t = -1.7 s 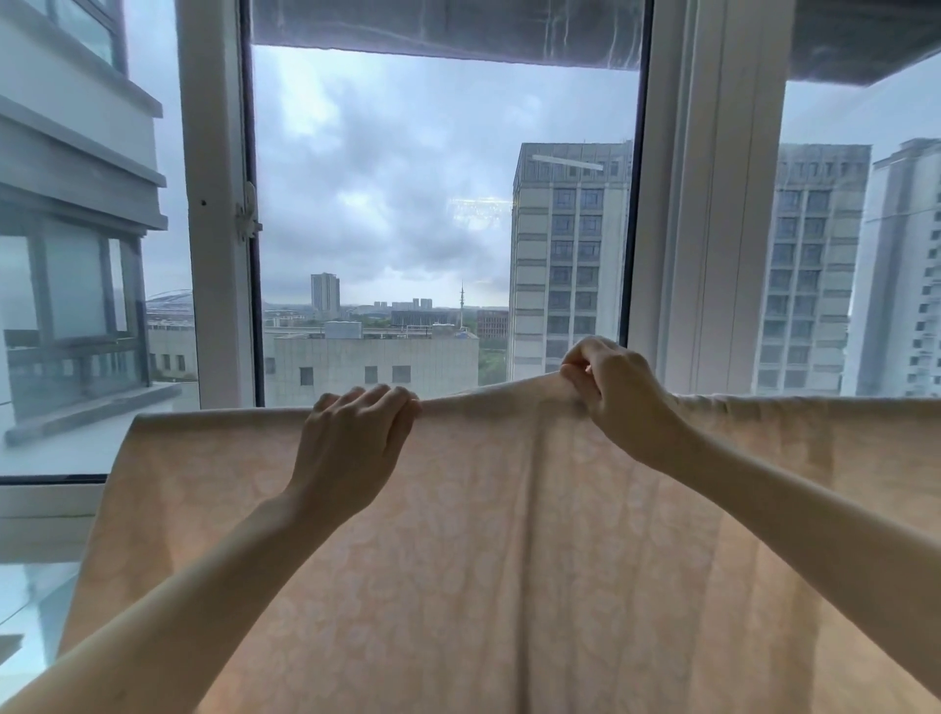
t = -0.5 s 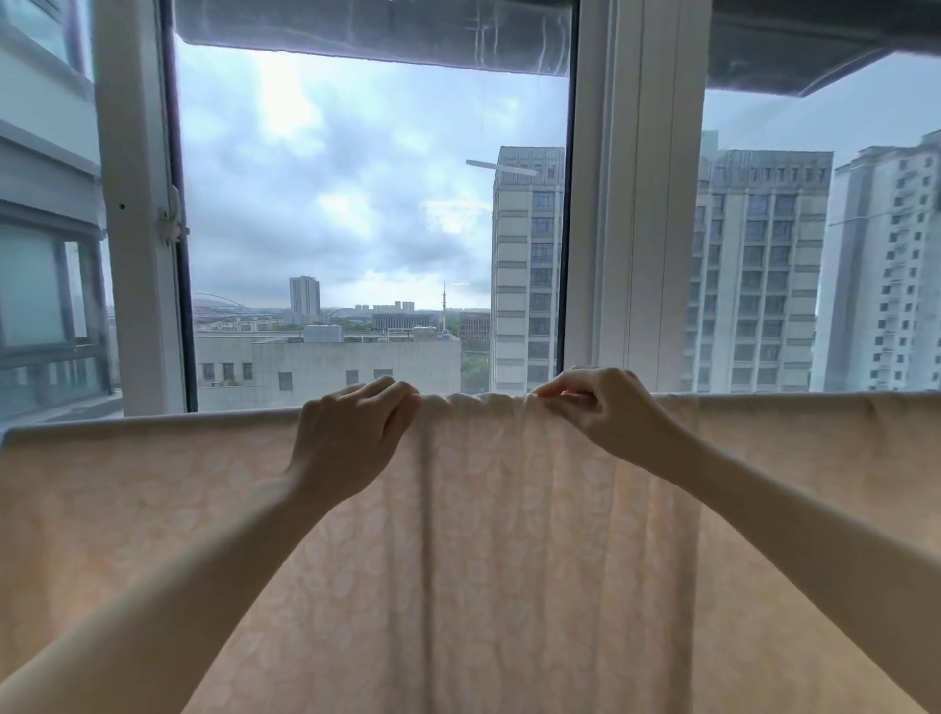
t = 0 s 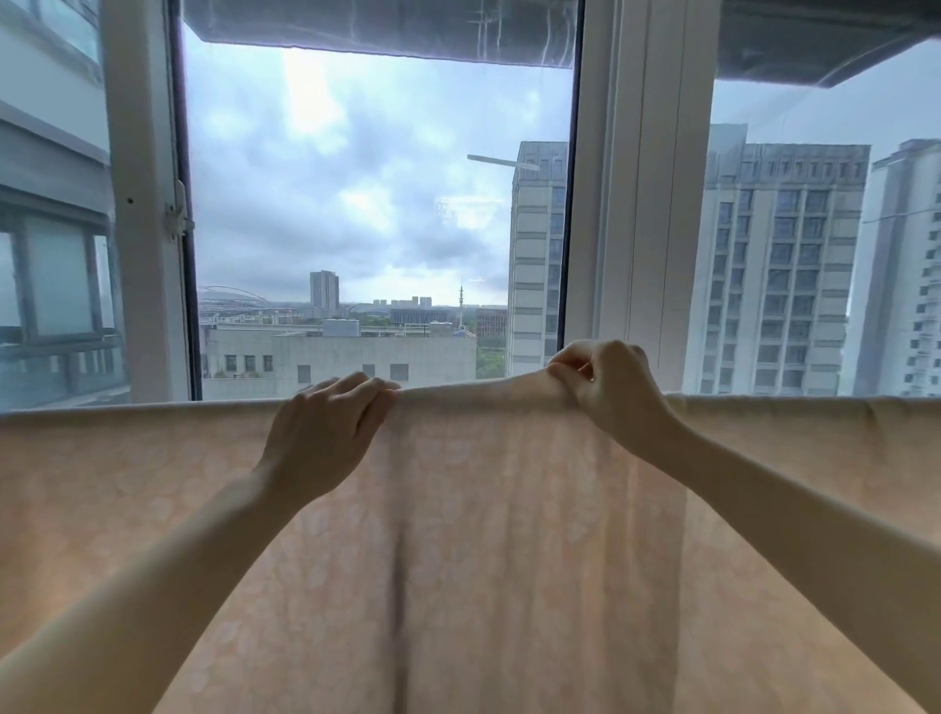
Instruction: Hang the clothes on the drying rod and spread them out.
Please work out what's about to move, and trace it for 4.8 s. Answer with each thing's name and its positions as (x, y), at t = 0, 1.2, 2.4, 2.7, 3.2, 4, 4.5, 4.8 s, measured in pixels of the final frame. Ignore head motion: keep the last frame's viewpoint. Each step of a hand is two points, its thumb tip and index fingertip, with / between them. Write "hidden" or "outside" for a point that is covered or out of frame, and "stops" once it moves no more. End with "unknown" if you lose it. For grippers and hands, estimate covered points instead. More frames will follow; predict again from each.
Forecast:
peach patterned bed sheet: (493, 552) (581, 545) (656, 538) (698, 537) (726, 555) (734, 550) (769, 546) (797, 538)
left hand: (390, 387)/(397, 390) (534, 433)/(518, 393) (673, 429)/(645, 392) (672, 415)/(642, 397) (664, 417)/(634, 401) (694, 430)/(652, 400) (797, 442)/(748, 397) (810, 435)/(758, 400)
right hand: (548, 375)/(544, 367) (636, 403)/(625, 393) (717, 380)/(704, 379) (736, 407)/(726, 390) (793, 363)/(785, 368) (775, 376)/(766, 376) (799, 382)/(784, 380) (847, 402)/(832, 390)

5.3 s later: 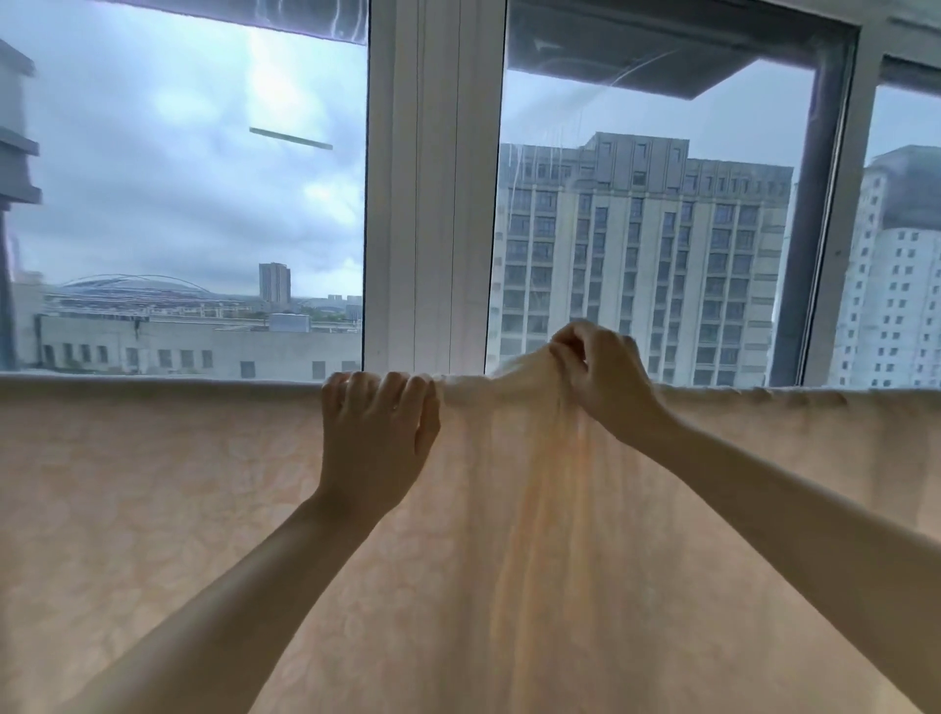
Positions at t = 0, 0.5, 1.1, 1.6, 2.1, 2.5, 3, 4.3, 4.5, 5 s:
peach patterned bed sheet: (470, 542) (547, 543) (587, 547) (597, 539) (614, 537) (614, 536) (630, 532) (771, 537) (782, 535) (752, 528)
left hand: (425, 390)/(408, 396) (503, 411)/(475, 385) (592, 433)/(559, 392) (595, 429)/(555, 396) (598, 426)/(566, 393) (590, 425)/(560, 391) (666, 429)/(626, 390) (713, 413)/(668, 398) stops
right hand: (554, 345)/(553, 348) (602, 368)/(598, 367) (632, 368)/(615, 368) (640, 370)/(629, 375) (707, 367)/(698, 367) (672, 377)/(666, 378) (685, 373)/(684, 373) (853, 371)/(843, 377) (859, 370)/(819, 349) (770, 373)/(760, 371)

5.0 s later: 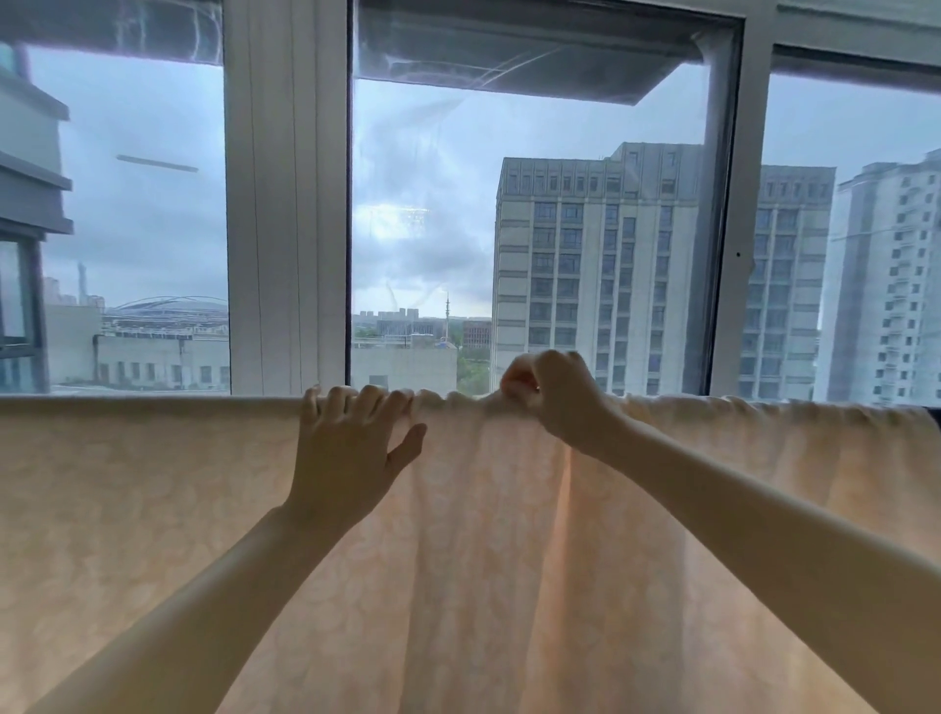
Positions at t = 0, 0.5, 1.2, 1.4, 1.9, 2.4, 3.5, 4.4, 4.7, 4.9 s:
peach patterned bed sheet: (456, 552) (475, 550) (486, 546) (495, 545) (533, 543) (540, 547) (641, 552) (634, 546) (641, 542) (655, 541)
left hand: (419, 424)/(396, 412) (486, 433)/(463, 403) (505, 430)/(480, 403) (532, 431)/(509, 402) (596, 427)/(557, 408) (582, 423)/(554, 407) (634, 410)/(602, 408) (648, 421)/(614, 406) (705, 429)/(676, 394) (737, 431)/(703, 401)
right hand: (509, 384)/(503, 383) (543, 385)/(541, 382) (582, 371)/(582, 373) (587, 384)/(587, 383) (637, 395)/(622, 385) (631, 384)/(627, 387) (713, 401)/(695, 386) (754, 388)/(746, 383) stops

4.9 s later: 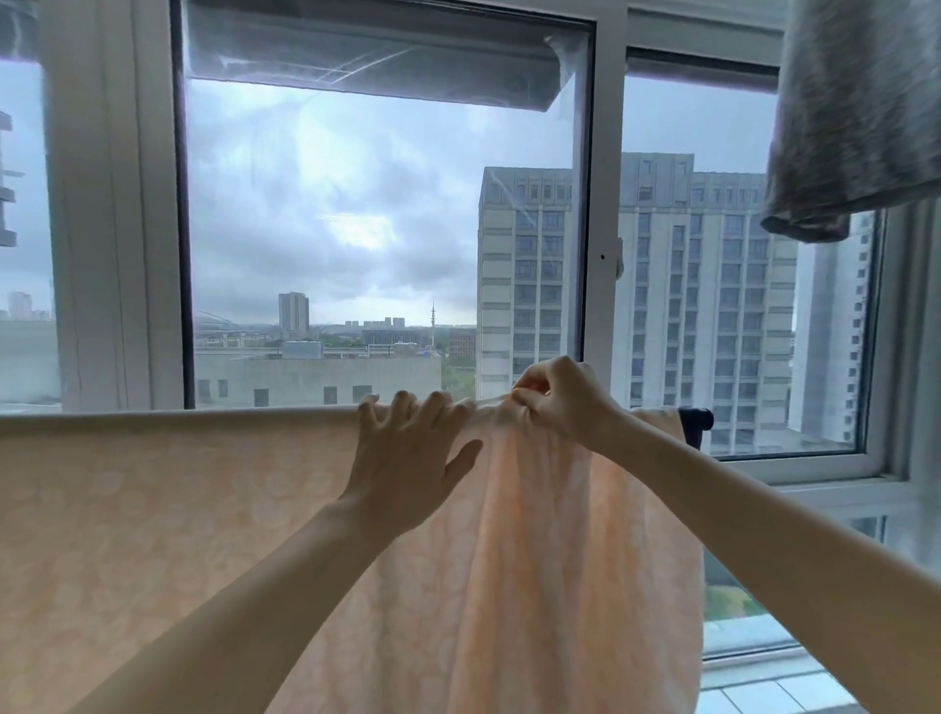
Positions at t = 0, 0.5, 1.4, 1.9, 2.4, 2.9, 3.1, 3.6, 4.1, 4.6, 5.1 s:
peach patterned bed sheet: (382, 562) (400, 558) (428, 549) (431, 544) (474, 538) (474, 541) (482, 540) (516, 545) (539, 547) (556, 542) (563, 555)
left hand: (474, 440)/(462, 408) (486, 443)/(464, 413) (484, 441)/(461, 417) (481, 438)/(460, 418) (535, 443)/(507, 416) (540, 438)/(509, 415) (547, 435)/(523, 403) (631, 447)/(598, 411) (634, 444)/(605, 407) (635, 442)/(604, 410) (625, 439)/(596, 408)
right hand: (514, 396)/(513, 393) (560, 420)/(546, 401) (653, 392)/(634, 388) (595, 383)/(588, 389) (676, 382)/(665, 382) (606, 393)/(596, 390) (613, 389)/(608, 389) (693, 393)/(661, 373) (674, 419)/(655, 397) (708, 375)/(684, 374) (762, 450)/(742, 462)

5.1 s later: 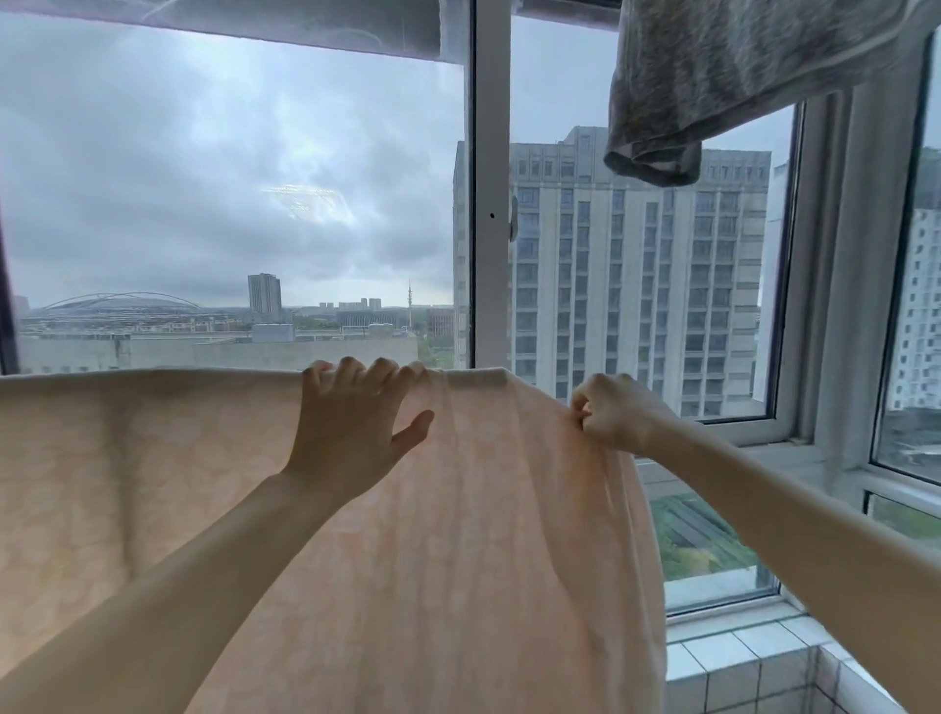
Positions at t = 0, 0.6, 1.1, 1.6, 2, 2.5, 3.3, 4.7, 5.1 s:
peach patterned bed sheet: (353, 542) (323, 548) (314, 553) (306, 547) (311, 539) (262, 586) (138, 647) outside outside
left hand: (427, 408)/(408, 375) (423, 410)/(404, 375) (410, 398)/(408, 372) (401, 375)/(403, 372) (397, 339)/(391, 357) (378, 362)/(382, 364) (125, 445)/(45, 445) outside outside
right hand: (597, 417)/(579, 431) (499, 389)/(506, 391) (521, 359)/(518, 371) (494, 404)/(500, 402) (521, 339)/(514, 359) (493, 359)/(467, 354) (205, 423)/(203, 371) (5, 389)/(22, 390) outside/(6, 381)

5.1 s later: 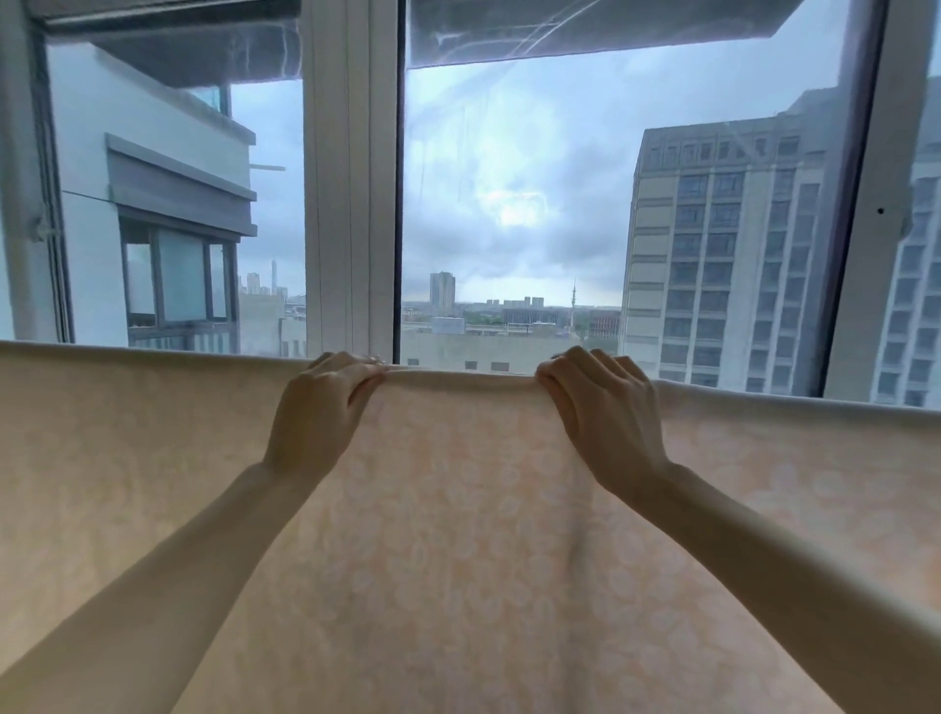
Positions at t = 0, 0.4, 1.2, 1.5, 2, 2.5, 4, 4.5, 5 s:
peach patterned bed sheet: (448, 537) (441, 527) (412, 524) (416, 507) (354, 514) (251, 501) (161, 500) (133, 487) (126, 471)
left hand: (381, 379)/(382, 366) (379, 435)/(381, 423) (361, 354)/(355, 341) (353, 352)/(355, 358) (303, 353)/(308, 361) (160, 350)/(177, 346) (55, 425)/(54, 434) (33, 350)/(46, 335) outside/(9, 317)
right hand: (543, 371)/(543, 375) (540, 407)/(536, 407) (463, 368)/(470, 384) (477, 303)/(492, 330) (367, 362)/(370, 362) (258, 357)/(267, 356) (178, 392)/(180, 396) (174, 336)/(193, 345) (181, 289)/(184, 294)

